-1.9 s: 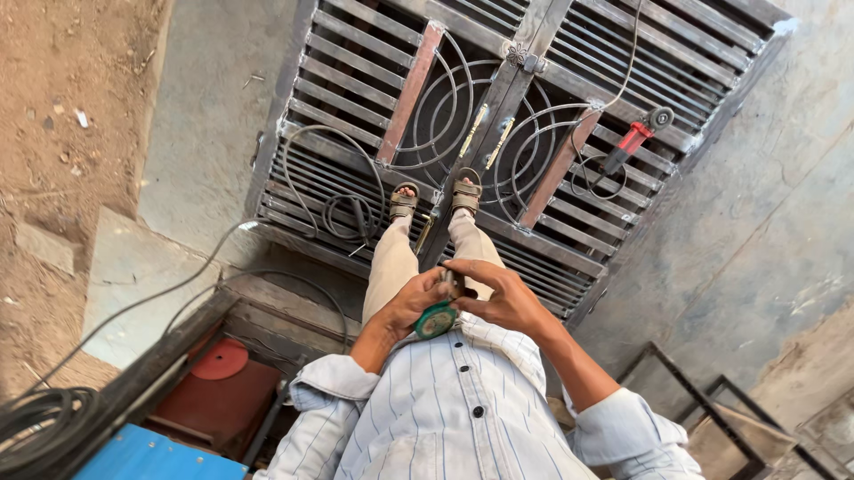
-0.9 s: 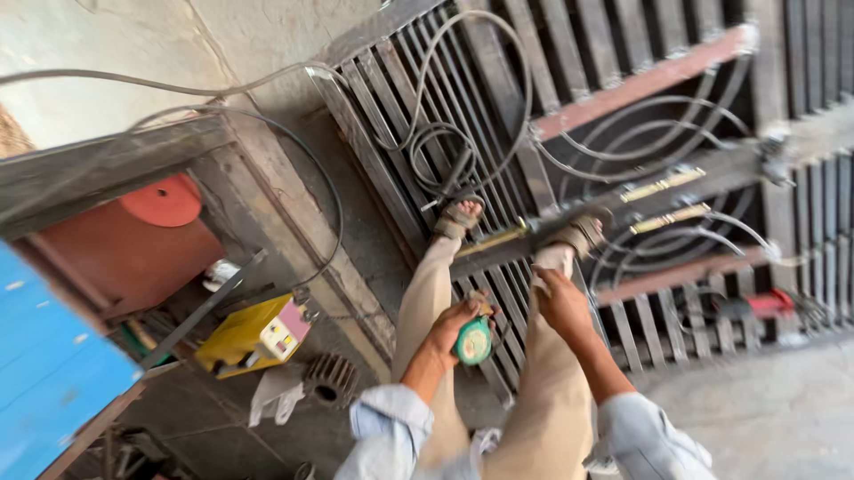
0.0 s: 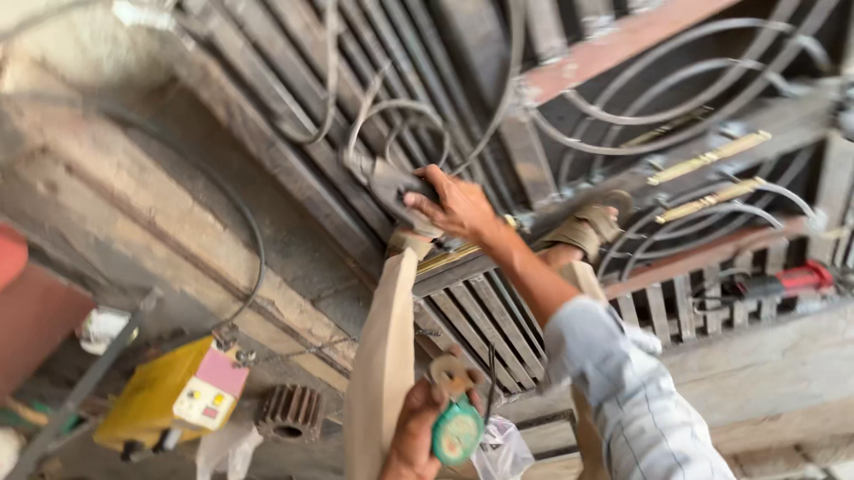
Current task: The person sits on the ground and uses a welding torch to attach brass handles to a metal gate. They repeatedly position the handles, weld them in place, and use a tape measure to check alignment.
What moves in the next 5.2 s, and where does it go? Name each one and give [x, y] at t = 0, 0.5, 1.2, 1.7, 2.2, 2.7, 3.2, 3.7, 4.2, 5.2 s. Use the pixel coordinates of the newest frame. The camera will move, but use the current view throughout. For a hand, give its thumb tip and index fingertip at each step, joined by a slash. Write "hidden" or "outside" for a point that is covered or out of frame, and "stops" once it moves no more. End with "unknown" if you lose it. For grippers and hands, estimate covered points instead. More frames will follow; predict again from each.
green and white tape measure: [458, 432] [457, 448] [565, 432] [669, 419] [630, 316] [782, 286] [758, 278] [753, 287] [727, 267] [686, 235]
welding electrode holder with cable: [398, 191] outside outside [739, 437] [602, 336] [613, 342] [625, 360] [638, 378] [617, 349] [595, 326]
small metal plate with hole: [452, 376] [455, 382] [591, 385] [698, 375] [656, 293] [808, 272] [781, 267] [765, 283] [642, 283] hidden
left hand: [442, 394]/[458, 354] [455, 388]/[459, 354] [604, 394]/[581, 363] [723, 380]/[681, 349] [663, 310]/[650, 273] [820, 289]/[806, 251] [798, 282]/[773, 249] [771, 303]/[747, 271] [645, 299]/[636, 273] [663, 261]/[683, 254]
right hand: [407, 201]/[419, 175] outside outside [723, 418]/[724, 418] [574, 315]/[565, 322] [588, 314]/[580, 319] [583, 221]/[574, 212] [590, 300]/[584, 304] [590, 331]/[588, 336] [574, 310]/[572, 321]

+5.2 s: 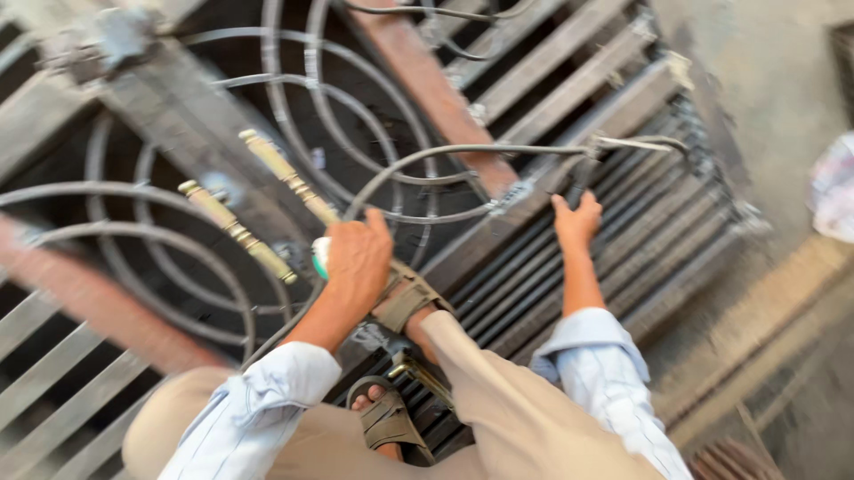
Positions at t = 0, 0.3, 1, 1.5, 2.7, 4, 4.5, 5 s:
green and white tape measure: [322, 257] [310, 282] [274, 355] hidden [199, 360] stops
welding electrode holder with cable: [582, 176] [589, 164] [556, 216] stops
small metal plate with hole: hidden hidden [251, 315] [225, 286] [168, 123] hidden hidden hidden
small metal plate with hole: hidden hidden [259, 309] [150, 333] hidden [148, 323] stops
left hand: [377, 244]/[371, 213] [424, 282]/[395, 245] [249, 341]/[276, 298] [159, 335]/[122, 344] [98, 286]/[66, 291] unknown
right hand: [554, 199]/[580, 193] [559, 189]/[601, 174] [284, 339]/[240, 307] [233, 303]/[201, 270] [186, 142]/[149, 105] [213, 121]/[202, 115] unknown

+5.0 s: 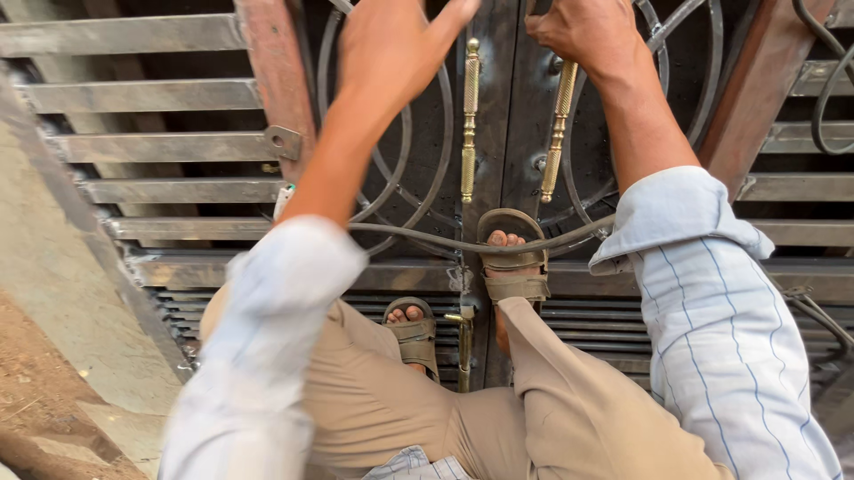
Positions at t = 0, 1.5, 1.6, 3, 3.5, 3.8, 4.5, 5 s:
small metal plate with hole: hidden [542, 332] [536, 298] [522, 255] [525, 254] [519, 228] [521, 255] [529, 237]
right hand: [546, 21]/[557, 17] [532, 339]/[548, 312] [521, 307]/[537, 282] [513, 263]/[527, 237] [514, 263]/[528, 247] [522, 238]/[528, 235] [520, 236]/[533, 241] [521, 240]/[536, 242]

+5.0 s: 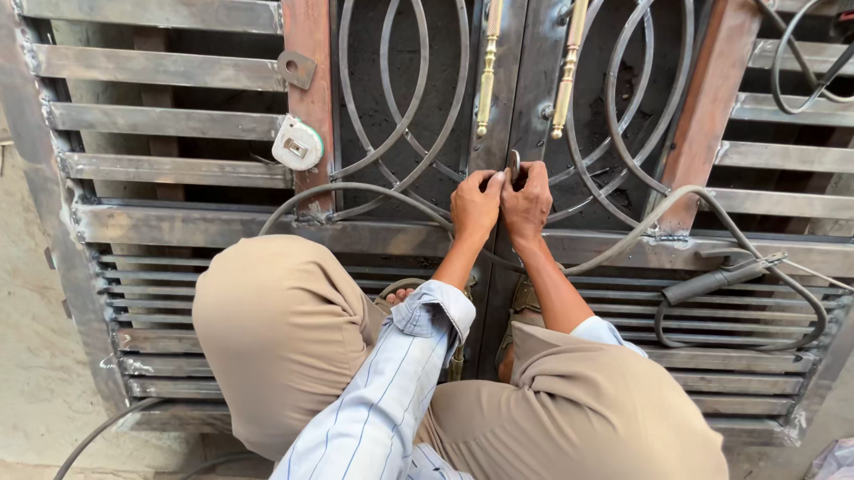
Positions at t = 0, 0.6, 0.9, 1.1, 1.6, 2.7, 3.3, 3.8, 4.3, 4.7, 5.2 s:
small metal plate with hole: [514, 165] [513, 158] [512, 159] [507, 164] [496, 174] [503, 170] [508, 169] [569, 212] outside outside outside
left hand: [501, 173]/[494, 173] [518, 164]/[505, 159] [518, 166]/[506, 162] [524, 130]/[514, 131] [535, 38]/[510, 35] outside outside [596, 191]/[589, 164] [701, 406]/[686, 404] [690, 308]/[689, 318] outside
right hand: [507, 168]/[521, 169] [509, 166]/[518, 167] [505, 169]/[516, 177] [498, 173]/[513, 182] [493, 174]/[504, 183] [495, 169]/[509, 178] [506, 176]/[515, 184] [570, 224]/[575, 225] outside [763, 62]/[811, 12] outside

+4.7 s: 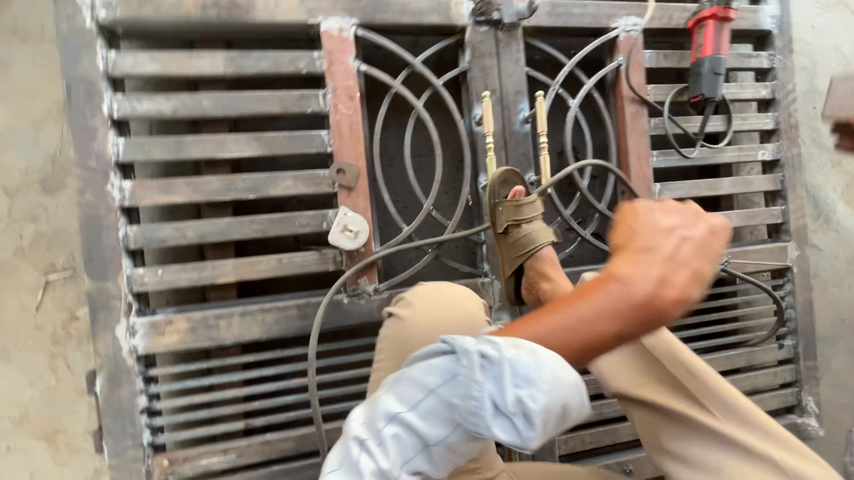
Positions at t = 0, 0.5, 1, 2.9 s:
small metal plate with hole: [839, 100] [662, 76] [553, 61] [511, 73]
left hand: [693, 244]/[694, 254] [499, 89]/[500, 90] [471, 75]/[461, 74] [508, 77]/[475, 66]
right hand: [672, 114]/[685, 87] [652, 19]/outside [545, 73]/[554, 37] [514, 92]/[513, 64]

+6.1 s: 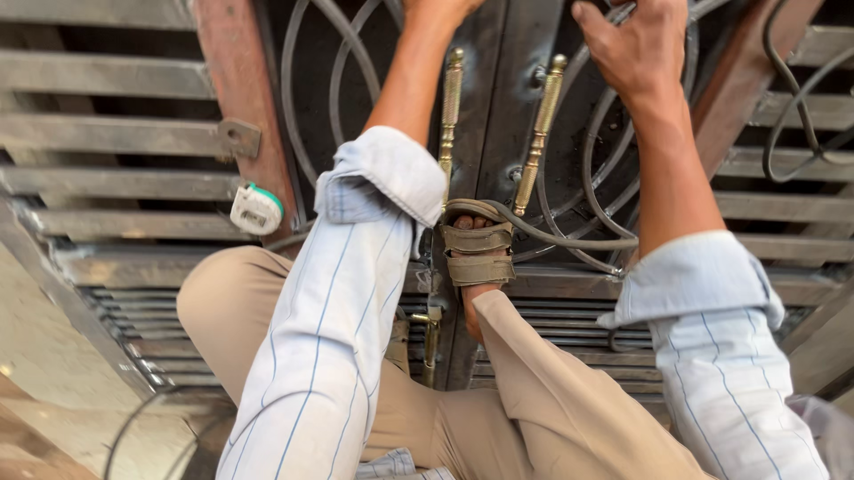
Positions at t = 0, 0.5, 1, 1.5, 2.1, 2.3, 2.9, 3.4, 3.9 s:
small metal plate with hole: hidden hidden hidden [591, 117] [623, 271] [622, 284] [616, 283] [523, 186] outside
right hand: [585, 8]/outside [703, 182]/[736, 165] [699, 247]/[726, 235] [681, 241]/[720, 213] [630, 311]/[640, 299] [621, 323]/[636, 307] [603, 315]/[669, 283] [528, 230]/[540, 189] outside

